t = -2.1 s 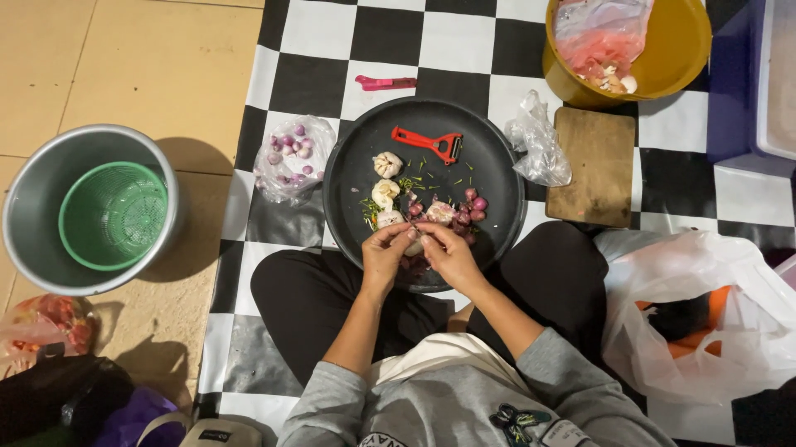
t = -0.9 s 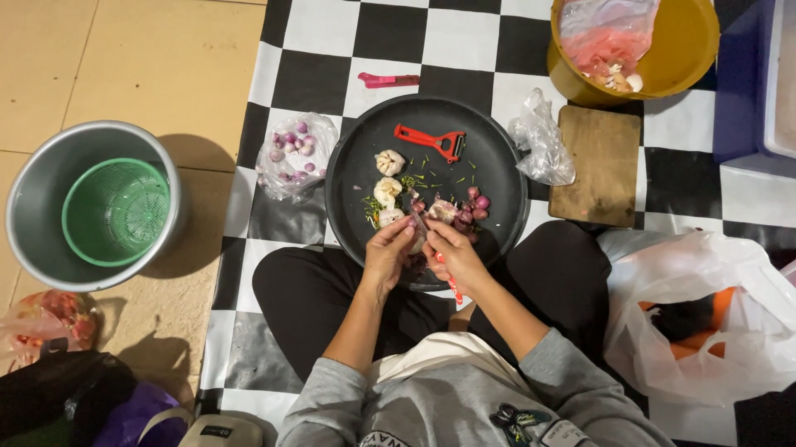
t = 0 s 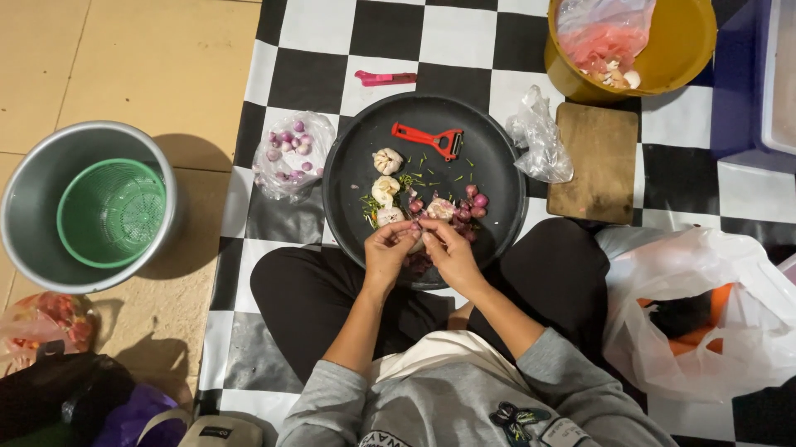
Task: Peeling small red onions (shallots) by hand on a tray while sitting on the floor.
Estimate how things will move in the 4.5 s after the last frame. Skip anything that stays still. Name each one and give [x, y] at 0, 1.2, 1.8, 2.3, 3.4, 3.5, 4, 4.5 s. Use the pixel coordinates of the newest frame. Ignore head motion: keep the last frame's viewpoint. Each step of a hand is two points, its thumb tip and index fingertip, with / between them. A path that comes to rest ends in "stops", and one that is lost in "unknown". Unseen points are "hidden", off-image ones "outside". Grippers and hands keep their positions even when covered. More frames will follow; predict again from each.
small purple shallot: [415, 227] [417, 224] [412, 222] [415, 223] [416, 226] [415, 225] [412, 226] [381, 209]
left hand: [417, 235]/[411, 225] [407, 226]/[415, 216] [410, 227]/[411, 220] [412, 228]/[410, 222] [408, 230]/[409, 220] [411, 233]/[408, 221] [412, 232]/[404, 212] [381, 210]/[377, 197]
right hand: [426, 236]/[420, 225] [440, 223]/[437, 219] [426, 231]/[423, 222] [431, 231]/[424, 222] [432, 232]/[425, 224] [430, 235]/[421, 225] [435, 227]/[429, 219] [446, 225]/[441, 222]

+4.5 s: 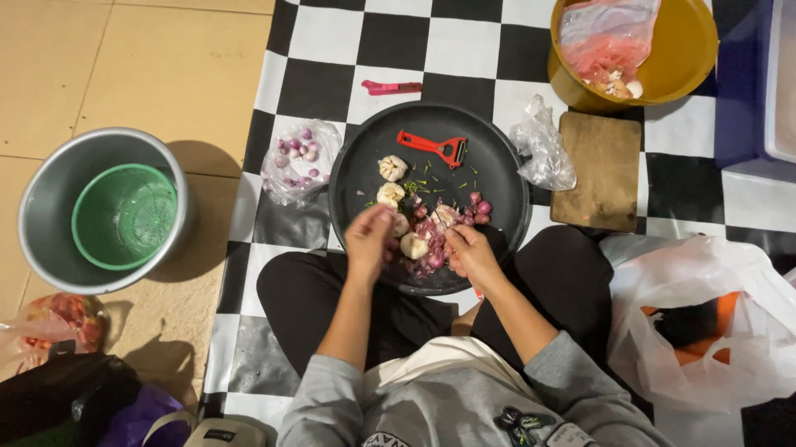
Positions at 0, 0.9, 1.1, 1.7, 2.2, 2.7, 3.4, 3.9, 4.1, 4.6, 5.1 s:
small knife with red and white handle: [459, 252] [504, 231] [499, 232] [430, 243] [426, 248] [423, 247] [422, 249] [424, 244] hidden hidden hidden
small purple shallot: hidden hidden hidden [410, 227] [408, 229] [408, 232] [410, 240] [416, 239] [421, 239] [426, 233] [417, 233]
left hand: [385, 215]/[382, 202] [426, 210]/[427, 208] [426, 212]/[427, 208] [405, 230]/[405, 213] [410, 237]/[407, 220] [408, 234]/[409, 218] [407, 235]/[413, 223] [412, 238]/[418, 229] [417, 243]/[420, 230] [419, 240]/[421, 226] [418, 240]/[413, 225]
right hand: [450, 231]/[445, 227] [506, 203]/[505, 199] [499, 207]/[497, 202] [431, 243]/[426, 227] [425, 252]/[420, 230] [423, 255]/[416, 230] [419, 254]/[413, 236] [424, 247]/[419, 240] [430, 243]/[424, 236] [437, 237]/[432, 230] [425, 246]/[420, 227]

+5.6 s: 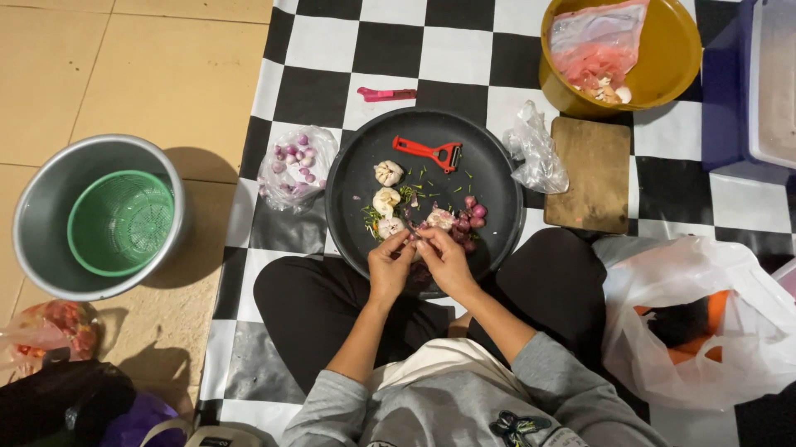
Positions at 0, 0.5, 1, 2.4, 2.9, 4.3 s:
small knife with red and white handle: hidden hidden [438, 254] [419, 245] [454, 241] hidden
right hand: [420, 245]/[416, 234] [422, 243]/[418, 234] [435, 229]/[434, 230] [416, 250]/[411, 236] [448, 228]/[445, 217] [423, 246]/[415, 233]

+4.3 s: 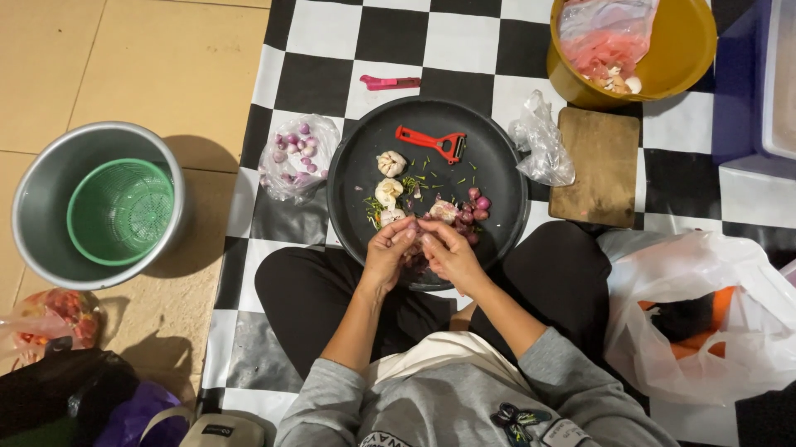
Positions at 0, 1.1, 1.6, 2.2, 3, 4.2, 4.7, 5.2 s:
small knife with red and white handle: hidden [444, 255] [443, 257] [443, 258] [446, 251] [455, 239] hidden hidden
right hand: [427, 237]/[419, 223] [434, 233]/[428, 221] [429, 237]/[421, 222] [431, 235]/[422, 221] [438, 228]/[431, 213] [443, 229]/[441, 218] [431, 238]/[422, 224] [429, 240]/[421, 223]

